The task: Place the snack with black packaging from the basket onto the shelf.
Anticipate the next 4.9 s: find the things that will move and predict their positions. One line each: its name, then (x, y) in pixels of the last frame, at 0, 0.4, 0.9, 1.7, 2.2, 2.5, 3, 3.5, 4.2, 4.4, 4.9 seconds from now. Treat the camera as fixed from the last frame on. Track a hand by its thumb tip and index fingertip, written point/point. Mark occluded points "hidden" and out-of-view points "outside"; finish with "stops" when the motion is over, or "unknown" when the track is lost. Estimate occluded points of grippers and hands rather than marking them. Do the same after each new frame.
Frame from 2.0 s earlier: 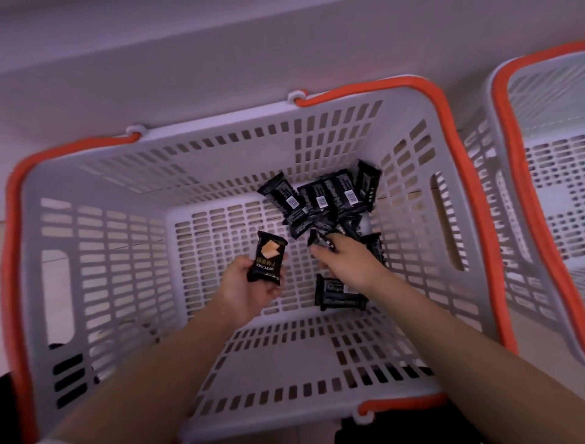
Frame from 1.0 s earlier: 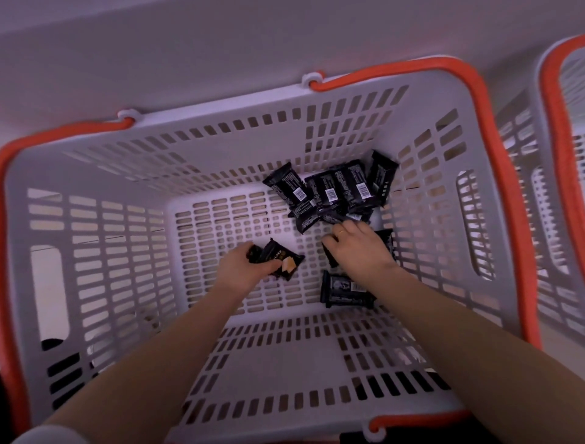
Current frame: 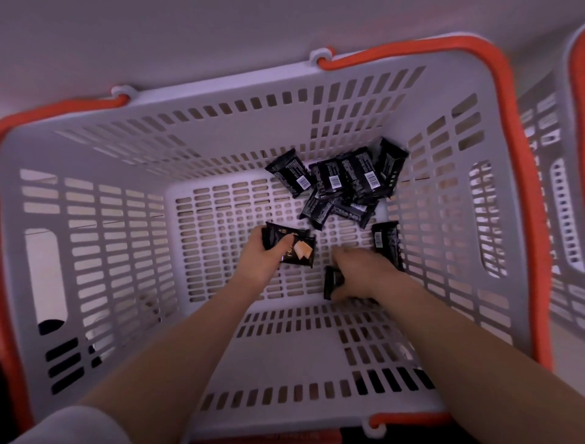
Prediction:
bunch of black snack packets: (290, 244) (261, 226) hidden hidden hidden hidden hidden hidden hidden hidden hidden
black snack packet: (339, 260) (348, 284) stops
black snack packet: (336, 283) (336, 239) hidden hidden hidden hidden hidden hidden hidden hidden hidden
left hand: (288, 233)/(278, 229) (255, 216)/(249, 214) unknown
right hand: (329, 293)/(334, 258) (328, 224)/(315, 221) unknown

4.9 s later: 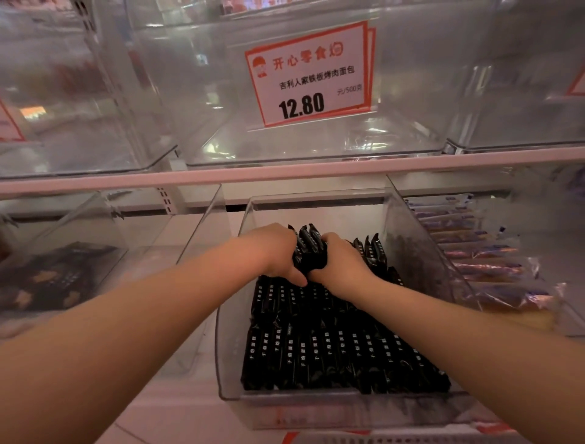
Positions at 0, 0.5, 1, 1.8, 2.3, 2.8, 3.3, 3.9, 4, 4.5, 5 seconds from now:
bunch of black snack packets: (309, 249) (287, 250) (289, 249) (283, 253) stops
left hand: (307, 280)/(285, 259) (267, 268)/(272, 242) (269, 252)/(274, 242) outside outside outside outside outside outside outside outside
right hand: (304, 272)/(316, 240) (293, 261)/(296, 236) (300, 268)/(291, 230) outside outside outside outside outside outside outside outside

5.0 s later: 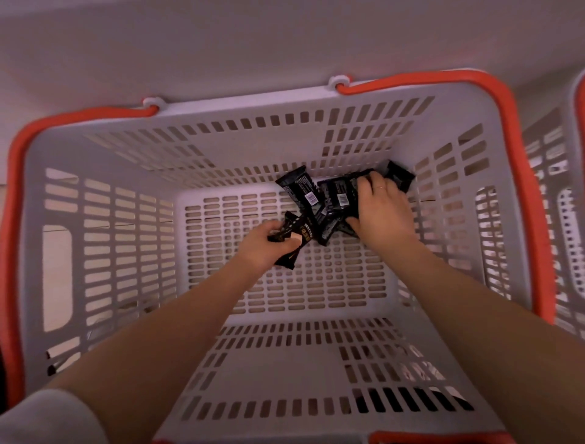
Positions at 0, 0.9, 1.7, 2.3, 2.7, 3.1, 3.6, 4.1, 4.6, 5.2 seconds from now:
bunch of black snack packets: hidden (320, 245) (297, 231) (301, 197) hidden hidden hidden hidden hidden hidden
black snack packet: hidden (368, 198) (363, 192) (362, 218) hidden hidden hidden hidden hidden hidden
left hand: (298, 238)/(285, 223) (292, 230)/(300, 222) (296, 229)/(290, 219) (297, 198)/(299, 190) unknown
right hand: (351, 215)/(363, 178) (325, 246)/(316, 223) (359, 207)/(365, 193) (343, 235)/(364, 184) unknown

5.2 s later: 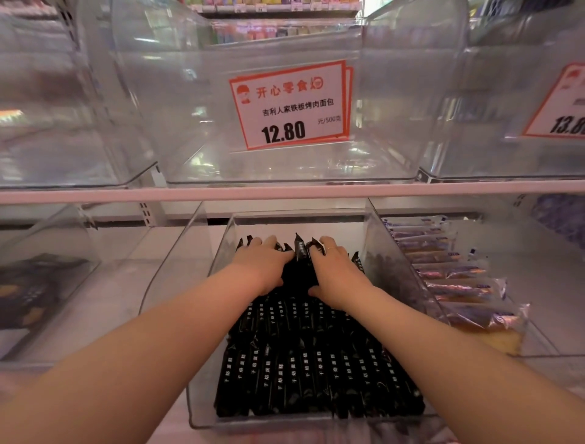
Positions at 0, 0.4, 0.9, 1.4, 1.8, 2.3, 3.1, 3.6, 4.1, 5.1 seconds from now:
bunch of black snack packets: (302, 261) (287, 257) (297, 257) (321, 282) (324, 302) stops
left hand: (283, 279)/(292, 248) (272, 265)/(264, 244) (250, 252)/(267, 249) (301, 298)/(307, 272) outside outside outside outside outside outside
right hand: (309, 285)/(310, 249) (309, 268)/(294, 241) (305, 272)/(322, 249) (332, 311)/(333, 287) outside outside outside outside outside outside

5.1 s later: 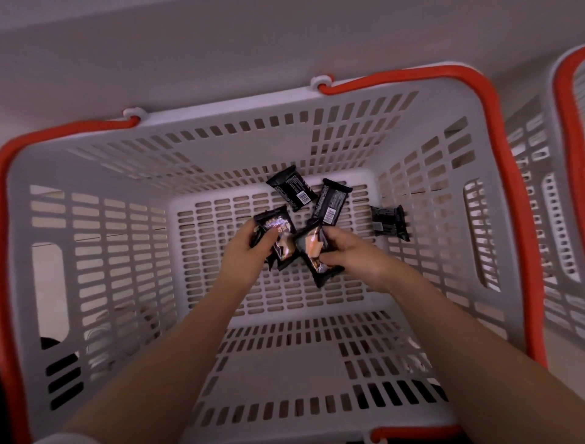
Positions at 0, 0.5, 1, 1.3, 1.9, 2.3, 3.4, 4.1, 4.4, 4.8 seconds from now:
bunch of black snack packets: (277, 237) (282, 249) (274, 259) (278, 257) (258, 237) (233, 202) hidden hidden hidden hidden
black snack packet: (317, 252) (311, 241) (292, 254) (292, 248) hidden hidden hidden hidden hidden hidden
black snack packet: (331, 202) (331, 202) (331, 202) (331, 202) (328, 211) (363, 179) hidden hidden hidden hidden
left hand: (274, 228)/(277, 218) (279, 242)/(287, 231) (276, 240)/(279, 247) (287, 253)/(279, 241) (261, 240)/(252, 225) (237, 214)/(221, 180) unknown
right hand: (316, 257)/(302, 239) (305, 245)/(311, 226) (293, 241)/(284, 217) (287, 233)/(286, 215) (323, 222)/(322, 201) (352, 172)/(323, 156) unknown

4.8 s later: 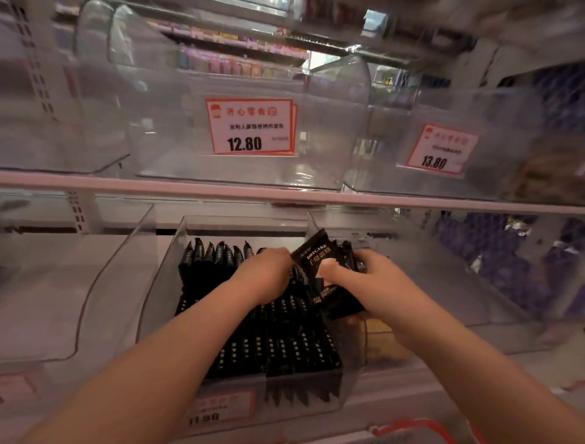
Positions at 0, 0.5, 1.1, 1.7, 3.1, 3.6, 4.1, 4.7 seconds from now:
bunch of black snack packets: (329, 275) (293, 251) (280, 264) (277, 263) hidden hidden hidden hidden
left hand: (286, 264)/(291, 262) (259, 270)/(276, 260) (287, 287)/(270, 258) (272, 269)/(270, 247) outside outside outside outside
right hand: (320, 260)/(325, 265) (284, 258)/(311, 233) (288, 283)/(293, 269) (283, 283)/(281, 255) outside outside outside outside

